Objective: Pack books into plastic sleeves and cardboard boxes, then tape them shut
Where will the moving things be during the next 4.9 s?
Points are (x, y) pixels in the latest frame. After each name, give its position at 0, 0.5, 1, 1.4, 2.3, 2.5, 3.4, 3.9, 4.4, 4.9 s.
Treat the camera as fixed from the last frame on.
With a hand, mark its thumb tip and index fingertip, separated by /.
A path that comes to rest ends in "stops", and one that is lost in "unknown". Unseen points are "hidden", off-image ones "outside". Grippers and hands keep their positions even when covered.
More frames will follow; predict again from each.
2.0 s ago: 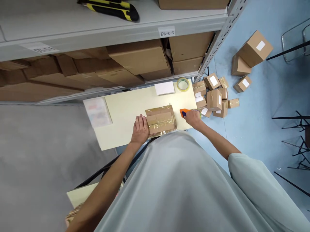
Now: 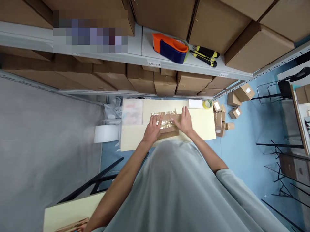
small cardboard box: (167, 124) (169, 125) (168, 126) (168, 126) (169, 126) (168, 125) (172, 114) (173, 119) (173, 119) (174, 122)
left hand: (161, 132)/(161, 117) (169, 126)/(153, 114) (162, 122)/(154, 116) (163, 123)/(154, 116) unknown

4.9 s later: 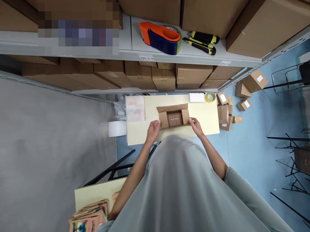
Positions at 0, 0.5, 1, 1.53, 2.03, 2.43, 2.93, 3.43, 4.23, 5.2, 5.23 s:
small cardboard box: (174, 117) (174, 117) (174, 119) (175, 119) (177, 117) (178, 116) (186, 116) stops
book in translucent plastic sleeve: (135, 109) (135, 109) (135, 109) (135, 109) (135, 109) (135, 109) (135, 108) (133, 109) (162, 123) (172, 124) (172, 124)
left hand: (160, 120)/(159, 121) (165, 124)/(159, 114) (158, 125)/(157, 122) (169, 131)/(159, 114) (165, 127)/(159, 114) (140, 124)/(138, 118) (131, 115)/(126, 111) unknown
right hand: (189, 118)/(188, 119) (185, 120)/(188, 113) (193, 120)/(191, 118) (184, 128)/(186, 117) (186, 126)/(188, 116) (175, 115)/(176, 109) (138, 113)/(141, 112) (130, 110)/(132, 109) (171, 121)/(168, 122) (185, 121)/(183, 119) (183, 122)/(183, 119)

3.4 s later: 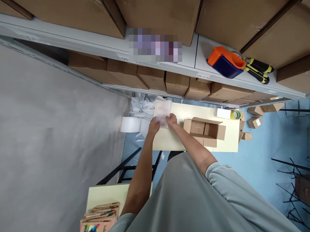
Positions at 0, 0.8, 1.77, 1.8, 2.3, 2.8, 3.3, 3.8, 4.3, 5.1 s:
small cardboard box: (204, 131) (204, 131) (204, 131) (204, 131) (204, 131) (204, 131) (204, 131) (204, 131) (194, 127) (195, 126)
book in translucent plastic sleeve: (163, 113) (204, 140) (216, 144) (217, 145) (223, 150) (221, 147) (239, 146) (232, 145) (225, 131) (209, 132)
right hand: (162, 115)/(164, 115) (217, 141)/(208, 139) (226, 141)/(221, 137) (224, 142)/(220, 138) (228, 148)/(225, 146) (222, 145)/(219, 140) (220, 139)/(214, 141) (224, 139)/(218, 136) (221, 127)/(215, 121) (206, 127)/(201, 123)

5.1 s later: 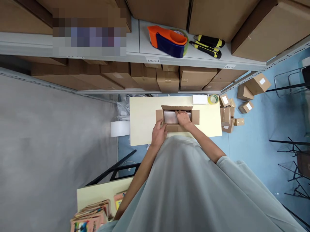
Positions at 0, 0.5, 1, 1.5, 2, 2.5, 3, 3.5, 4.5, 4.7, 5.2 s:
orange and blue tape dispenser: (168, 42) (168, 42) (168, 42) (168, 42) (168, 42) (168, 42) (168, 42) (168, 42) (170, 102) (177, 117) (181, 117)
left hand: (166, 130)/(168, 125) (159, 124)/(154, 116) (169, 133)/(169, 121) (165, 118)/(160, 106) (165, 120)/(165, 112) (165, 117)/(166, 114) (165, 117)/(165, 115) (164, 116)/(165, 114) (164, 118)/(165, 115) (164, 118)/(165, 115) (166, 116)/(166, 114)
right hand: (179, 115)/(176, 112) (200, 118)/(201, 114) (185, 133)/(184, 123) (192, 117)/(192, 109) (191, 119)/(190, 112) (191, 116)/(189, 114) (192, 115)/(190, 113) (184, 76)/(185, 74) (170, 110)/(179, 106) (179, 123)/(184, 119) (182, 123)/(188, 120)

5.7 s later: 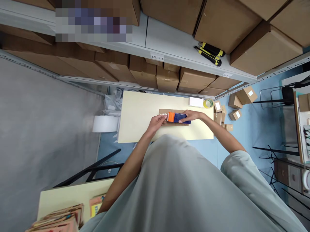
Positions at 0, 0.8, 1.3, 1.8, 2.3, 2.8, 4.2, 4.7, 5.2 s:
orange and blue tape dispenser: (179, 118) (180, 120) (180, 122) (178, 123) (188, 119) (187, 117) (187, 117) (188, 118) (205, 117)
small cardboard box: (173, 120) (173, 115) (173, 115) (173, 115) (173, 115) (173, 115) (175, 117) (177, 117) (180, 116)
right hand: (179, 125)/(184, 121) (180, 127)/(185, 124) (179, 129)/(185, 125) (177, 131)/(185, 127) (187, 126)/(195, 124) (184, 123)/(193, 121) (183, 124)/(191, 120) (185, 125)/(191, 120) (203, 123)/(208, 121)

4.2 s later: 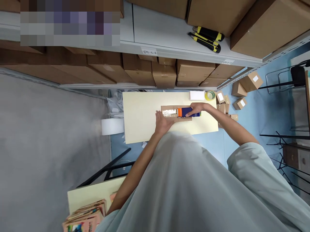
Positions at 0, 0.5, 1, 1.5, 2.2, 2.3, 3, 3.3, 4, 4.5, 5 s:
orange and blue tape dispenser: (189, 112) (190, 112) (208, 110) (207, 110) (203, 111) (203, 111) (201, 103) (187, 66) (160, 27) (162, 29) (162, 29)
left hand: (175, 120)/(165, 111) (179, 119)/(170, 106) (180, 121)/(169, 105) (180, 120)/(169, 105) (179, 119)/(168, 105) (179, 119)/(168, 105) (175, 118)/(168, 105) (174, 119)/(169, 105) (173, 120)/(170, 106) (173, 120)/(169, 106) (178, 120)/(167, 105)
right hand: (185, 120)/(193, 114) (187, 120)/(193, 115) (206, 117)/(210, 114) (205, 116)/(209, 113) (200, 116)/(206, 114) (199, 116)/(205, 114) (200, 107)/(203, 105) (185, 73)/(192, 70) (159, 39)/(167, 27) (168, 117)/(169, 106) (187, 120)/(187, 112)

